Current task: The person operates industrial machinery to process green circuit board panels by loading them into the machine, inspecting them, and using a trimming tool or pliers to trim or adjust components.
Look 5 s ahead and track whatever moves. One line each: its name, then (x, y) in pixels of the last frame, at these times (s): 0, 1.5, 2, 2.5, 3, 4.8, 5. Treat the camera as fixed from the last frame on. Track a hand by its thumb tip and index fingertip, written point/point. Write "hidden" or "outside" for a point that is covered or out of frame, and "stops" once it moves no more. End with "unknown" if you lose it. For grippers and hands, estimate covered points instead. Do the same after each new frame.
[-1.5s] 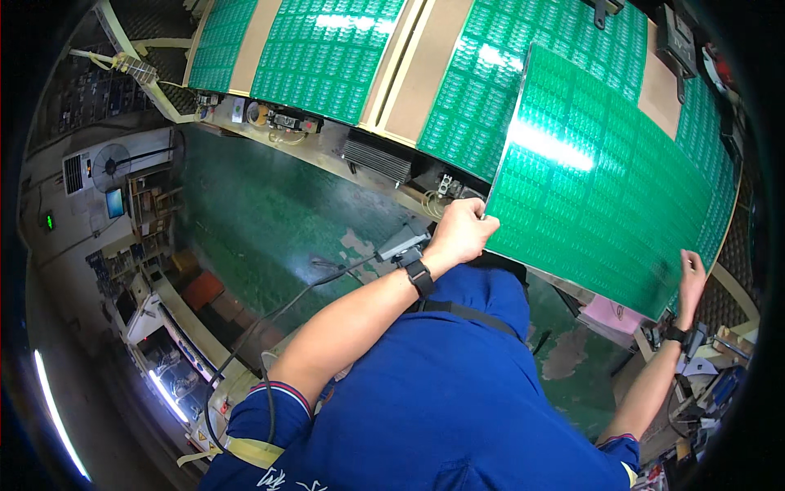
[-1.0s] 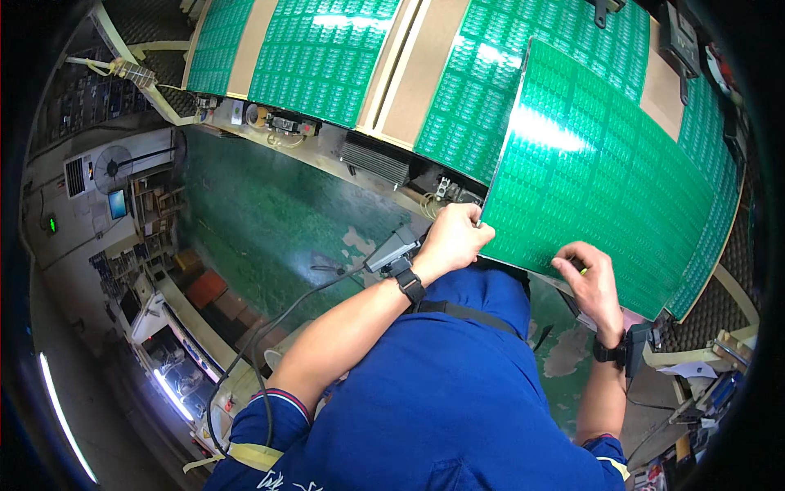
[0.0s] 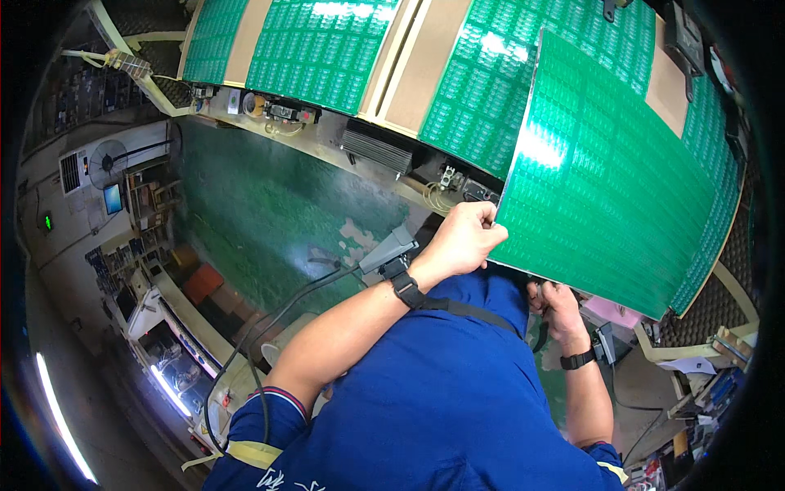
green circuit board panel: (607, 179) (578, 162) (588, 171) (596, 171) (599, 179) (678, 264) (687, 238)
small yellow-handled tool: hidden (538, 289) (553, 280) (553, 281) (556, 284) hidden hidden
left hand: (502, 229)/(498, 237) (476, 220)/(476, 225) (428, 147)/(426, 133) (434, 147)/(428, 133) (417, 155)/(421, 125) (421, 136)/(426, 129) (417, 129)/(417, 127)
right hand: (541, 282)/(534, 284) (548, 264)/(542, 268) (568, 260)/(557, 262) (571, 262)/(558, 264) (574, 267)/(565, 259) (612, 282)/(604, 280) (576, 252)/(572, 252)

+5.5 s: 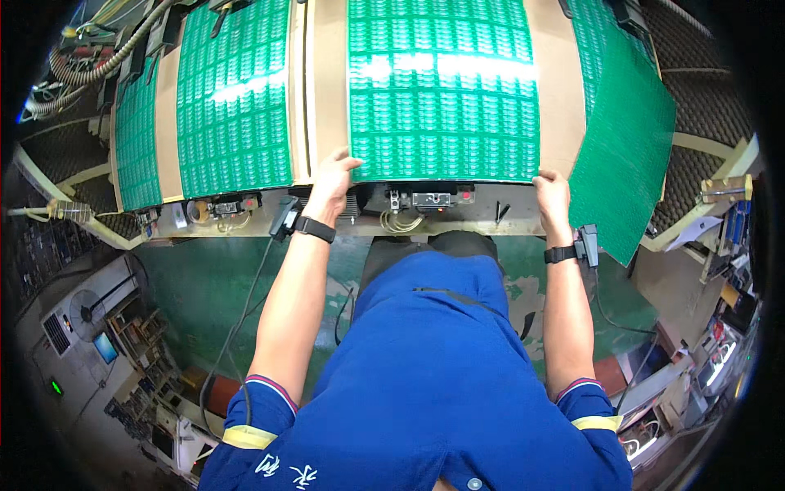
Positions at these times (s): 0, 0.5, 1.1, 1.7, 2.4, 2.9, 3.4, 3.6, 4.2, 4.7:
green circuit board panel: (442, 76) (434, 82) (434, 87) (430, 93) (444, 97) (434, 58) (445, 57) (443, 58) (440, 56) (452, 80)
left hand: (357, 160)/(359, 150) (355, 161)/(363, 144) (366, 171)/(363, 163) (368, 170)/(370, 160) (326, 72)/(341, 66) (351, 83)/(348, 67) (348, 87)/(345, 73) (350, 92)/(345, 79) (345, 89)/(339, 75) (362, 115)/(353, 103)
right hand: (536, 180)/(539, 174) (546, 160)/(545, 162) (554, 161)/(554, 165) (562, 155)/(556, 157) (587, 142)/(573, 134) (540, 148)/(536, 155) (549, 147)/(543, 152) (545, 149)/(539, 156) (534, 152)/(529, 162) (558, 172)/(554, 178)

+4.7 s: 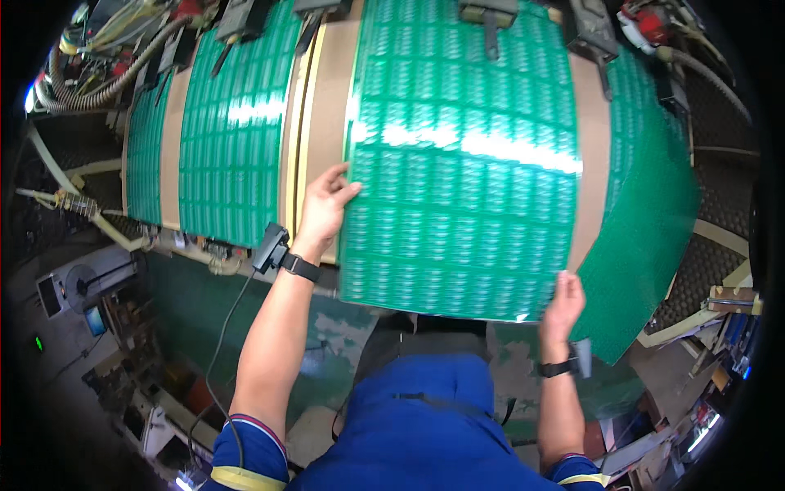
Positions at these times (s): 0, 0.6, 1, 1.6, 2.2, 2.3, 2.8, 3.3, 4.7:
green circuit board panel: (464, 160) (607, 203) (625, 207) (637, 222) (638, 226) (638, 226) (646, 224) (646, 221) (640, 187)
left hand: (358, 186)/(352, 168) (354, 261)/(352, 234) (357, 258)/(353, 236) (352, 257)/(351, 237) (351, 258)/(351, 235) (347, 260)/(349, 235) (356, 262)/(345, 231) (353, 273)/(326, 239) (365, 307)/(359, 263)
right hand: (562, 274)/(556, 279) (652, 281)/(649, 280) (656, 281)/(658, 279) (661, 284)/(664, 282) (660, 286)/(664, 284) (661, 287)/(665, 285) (664, 287)/(668, 283) (662, 285)/(664, 282) (656, 279)/(655, 278)

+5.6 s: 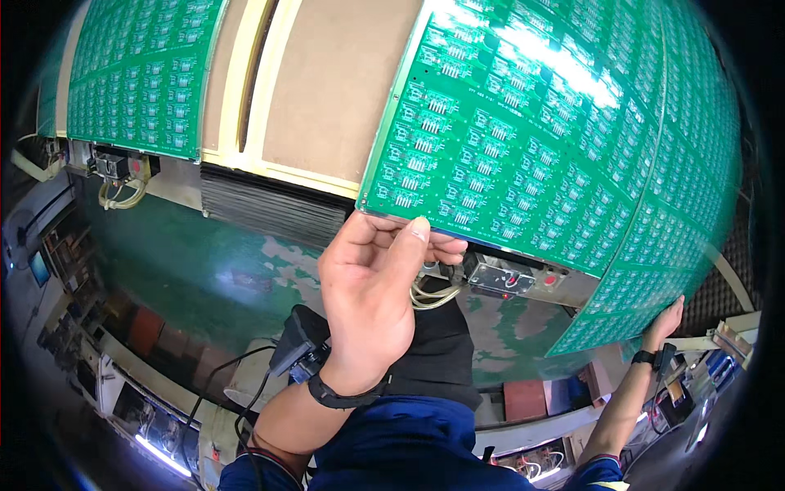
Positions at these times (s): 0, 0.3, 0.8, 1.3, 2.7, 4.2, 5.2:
green circuit board panel: (681, 215) (682, 214) (675, 211) (666, 205) (585, 259) (644, 478) (629, 410)
left hand: (413, 220)/(425, 215) (423, 219)/(426, 214) (372, 216)/(344, 151) (386, 212)/(385, 155) (499, 464)/(523, 422) unknown
right hand: (681, 296)/(674, 291) (680, 300)/(679, 295) (678, 298)/(678, 295) (675, 298)/(673, 294) (656, 344)/(650, 337) outside (607, 484)/(620, 462)

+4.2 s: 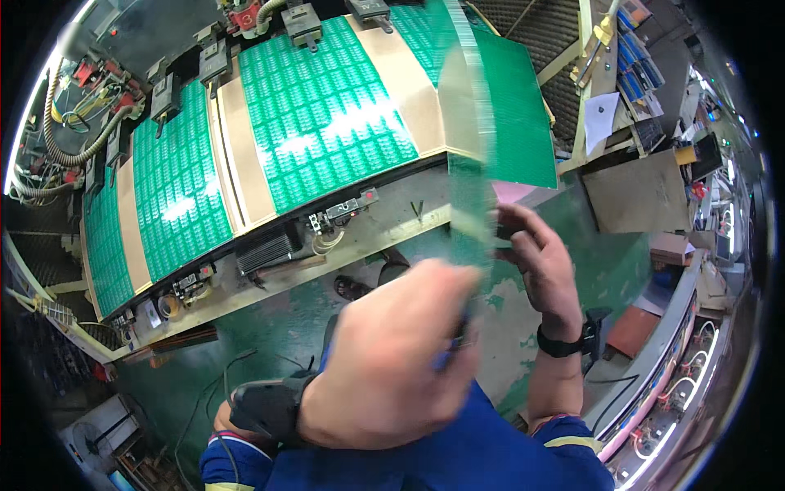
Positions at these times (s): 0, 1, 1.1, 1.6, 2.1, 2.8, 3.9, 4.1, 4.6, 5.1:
green circuit board panel: (469, 153) (423, 180) (423, 183) (421, 182) (423, 178) (415, 178) (423, 116) (408, 118) stops
left hand: (463, 332)/(473, 286) (427, 235)/(423, 225) (429, 235)/(426, 226) (434, 232)/(428, 223) (435, 229)/(428, 221) (443, 237)/(411, 217) (399, 232)/(400, 238) (378, 271)/(382, 287) (326, 224)/(335, 235) (270, 68)/(274, 68)
right hand: (510, 238)/(497, 212) (482, 193)/(468, 182) (481, 189)/(469, 180) (482, 190)/(472, 178) (483, 187)/(470, 175) (469, 193)/(458, 183) (482, 232)/(490, 242) (471, 277)/(475, 280) (418, 130)/(420, 133) outside

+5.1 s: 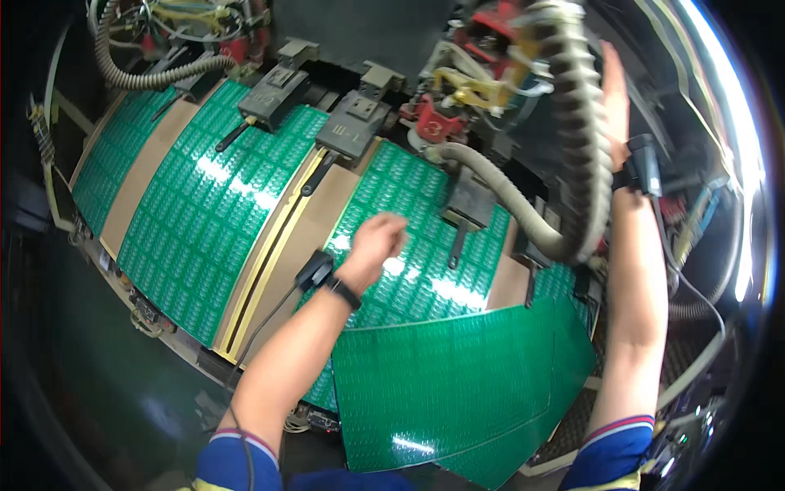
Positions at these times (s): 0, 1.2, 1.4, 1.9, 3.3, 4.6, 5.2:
green circuit board panel: (454, 383) (454, 383) (454, 383) (454, 383) (440, 398) (445, 400) (447, 398)
small metal router bit: hidden hidden hidden (409, 324) (356, 453) stops
left hand: (399, 222)/(403, 222) (425, 163)/(432, 158) (424, 183)/(428, 186) (402, 315)/(418, 320) (353, 456)/(356, 449) (354, 459)/(356, 454) (354, 457)/(355, 443)
right hand: (582, 71)/(600, 54) (582, 56)/(595, 43) (579, 61)/(595, 44) (507, 306)/(500, 299) (363, 456)/(364, 454) (366, 455)/(367, 454) (363, 456)/(360, 453)

